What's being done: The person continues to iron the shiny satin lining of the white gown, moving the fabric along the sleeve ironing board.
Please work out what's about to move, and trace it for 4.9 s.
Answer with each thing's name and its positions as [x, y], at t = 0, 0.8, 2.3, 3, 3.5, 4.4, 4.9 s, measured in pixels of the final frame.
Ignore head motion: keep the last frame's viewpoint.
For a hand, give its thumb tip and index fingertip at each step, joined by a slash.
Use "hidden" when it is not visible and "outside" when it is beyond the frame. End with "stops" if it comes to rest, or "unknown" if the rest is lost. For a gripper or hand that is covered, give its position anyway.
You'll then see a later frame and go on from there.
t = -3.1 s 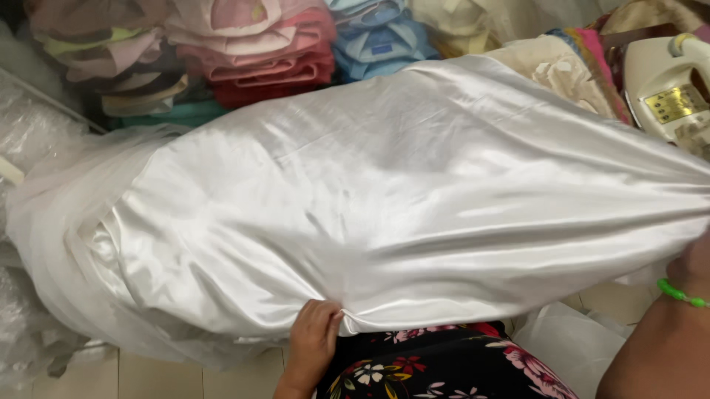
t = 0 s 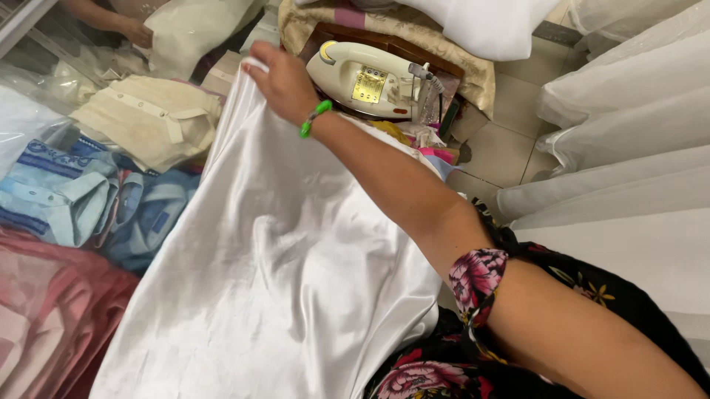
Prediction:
white satin gown with tulle: [266, 305] [241, 373] [233, 397] [229, 379] [244, 375] [265, 362] [263, 354]
right hand: [243, 69]/[256, 76] [393, 212]/[362, 144] [220, 131]/[227, 124] [256, 73]/[275, 75] [375, 106]/[382, 110] [501, 159]/[493, 139] [367, 89]/[352, 69]

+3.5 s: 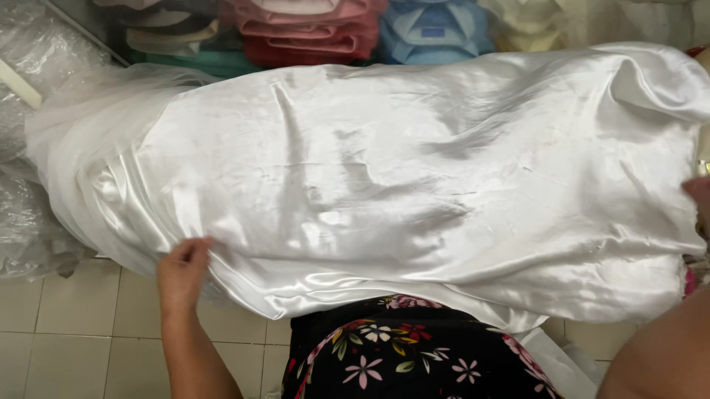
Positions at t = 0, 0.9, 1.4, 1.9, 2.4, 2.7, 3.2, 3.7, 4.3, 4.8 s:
white satin gown with tulle: [349, 183] [379, 198] [355, 188] [345, 187] [341, 187] [334, 186] [328, 189] [317, 186] [300, 205] [290, 206]
cream clothes iron with yellow dial: [703, 157] [703, 157] [703, 157] [655, 174] [587, 197] [397, 224] [404, 124] [330, 220] [271, 167] [222, 175]
left hand: [204, 256]/[213, 247] [185, 241]/[184, 259] [199, 246]/[198, 262] [210, 252]/[215, 267] [211, 249]/[216, 261] [215, 250]/[221, 262] [215, 250]/[221, 264] [216, 251]/[223, 268] [215, 259]/[226, 274] [213, 266]/[227, 278]
right hand: [684, 183]/[679, 192] [707, 347]/outside outside unknown

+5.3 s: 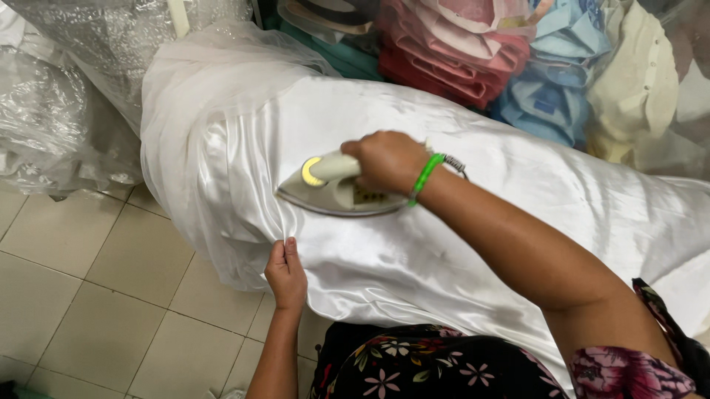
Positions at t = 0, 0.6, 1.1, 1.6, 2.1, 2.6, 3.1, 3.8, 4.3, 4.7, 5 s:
white satin gown with tulle: [377, 222] [373, 209] [380, 215] [398, 213] [403, 213] [397, 214] [401, 205] [402, 202] [420, 198] [397, 206] [400, 194]
cream clothes iron with yellow dial: [342, 184] [322, 116] [416, 106] [481, 168] [451, 276] [463, 171] [475, 284] [608, 236] [543, 310] [504, 270] [462, 234]
left hand: [289, 247]/[296, 262] [290, 250]/[298, 262] [290, 248]/[294, 269] [314, 260]/[304, 269] [314, 271]/[318, 273] [307, 276]/[315, 282] [307, 275]/[310, 276] [306, 268]/[307, 274] [336, 206]/[298, 196] [285, 196]/[275, 202] [277, 189]/[274, 197]
right hand: [362, 188]/[349, 165] [329, 102]/[327, 90] [435, 90]/[436, 78] [496, 160]/[495, 144] [471, 294]/[459, 261] [479, 167]/[482, 148] [502, 315]/[490, 279] [637, 243]/[648, 235] [578, 340]/[579, 325] [543, 294]/[546, 276] [488, 255]/[489, 230]

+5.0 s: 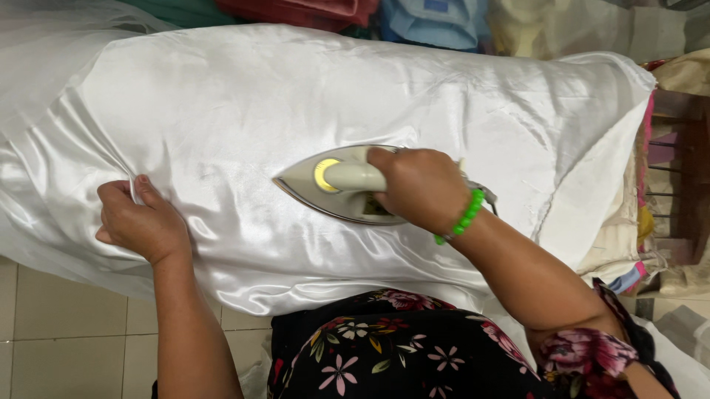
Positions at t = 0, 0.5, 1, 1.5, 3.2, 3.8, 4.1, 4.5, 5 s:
white satin gown with tulle: [294, 155] [292, 165] [285, 163] [284, 162] hidden [294, 163] [298, 165] [304, 167] [296, 167]
cream clothes iron with yellow dial: [347, 184] [404, 146] [455, 121] [372, 244] [523, 211] [420, 207] [483, 184] [562, 149] [546, 226]
right hand: [383, 198]/[378, 171] [433, 145]/[433, 132] [476, 122]/[479, 102] [402, 261]/[393, 243] [557, 219]/[567, 208] [470, 231]/[463, 193] [507, 192]/[508, 181] [588, 151]/[606, 138] [579, 238]/[592, 227]

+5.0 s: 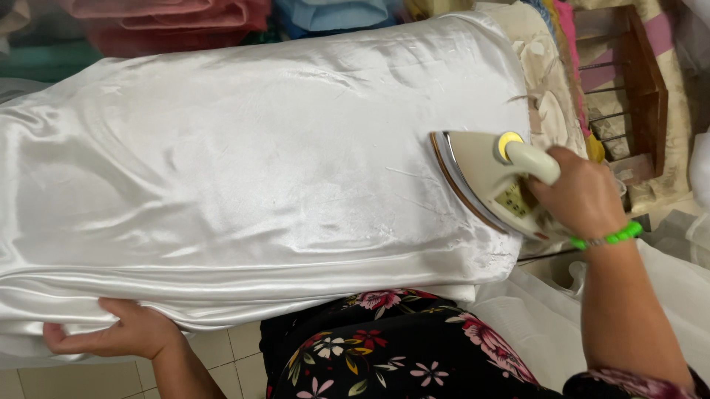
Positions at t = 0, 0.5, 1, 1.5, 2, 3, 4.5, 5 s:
white satin gown with tulle: [233, 183] [230, 179] [241, 180] [232, 183] [224, 179] [212, 174] [213, 180] [227, 179]
cream clothes iron with yellow dial: [501, 183] [434, 59] [459, 195] [481, 56] [426, 212] [397, 171] [449, 103] [470, 227]
left hand: [105, 317]/[57, 329] [109, 300]/[52, 319] [130, 273]/[96, 258] [145, 304]/[143, 278] [131, 307]/[131, 289] [113, 271]/[102, 283] [115, 279]/[80, 287] [123, 261]/[86, 271]
right hand: [534, 189]/[545, 174] [447, 48]/[452, 17] [494, 205]/[495, 188] [502, 41]/[518, 10] [471, 221]/[454, 200] [431, 177]/[415, 157] [475, 98]/[481, 83] [512, 242]/[507, 224]

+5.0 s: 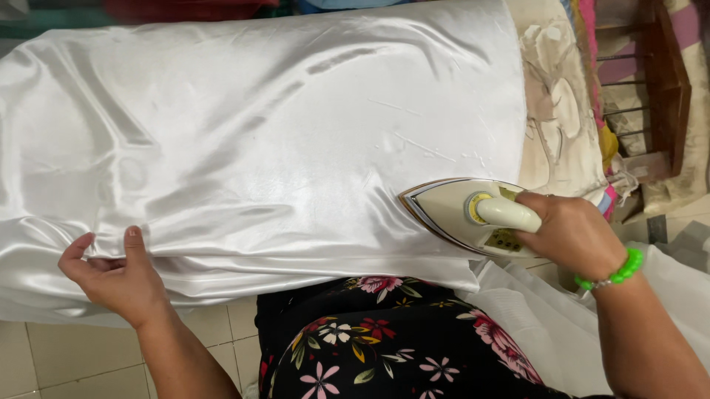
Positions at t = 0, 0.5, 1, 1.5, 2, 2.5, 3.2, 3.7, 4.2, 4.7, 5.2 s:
white satin gown with tulle: [233, 161] [235, 168] [239, 167] [246, 170] [255, 170] [263, 159] [243, 168] [250, 155] [237, 157] [229, 153] [222, 156]
cream clothes iron with yellow dial: [477, 218] [492, 84] [433, 163] [507, 230] [538, 240] [503, 161] [485, 216] [472, 87] [455, 194] [415, 173] [403, 136]
left hand: [129, 239]/[92, 247] [144, 249]/[110, 251] [203, 178]/[174, 163] [347, 96]/[333, 65] outside [302, 157]/[276, 135] [238, 223]/[232, 225] [239, 234]/[225, 235] [224, 240]/[219, 240] stops
right hand: [520, 234]/[515, 216] [522, 80]/[536, 67] [470, 172]/[459, 153] [550, 252]/[540, 235] [585, 263]/[590, 258] [543, 166]/[547, 159] [525, 238]/[519, 225] [493, 88]/[490, 75] [477, 218]/[474, 196] [436, 195]/[427, 174] [431, 154]/[427, 140]

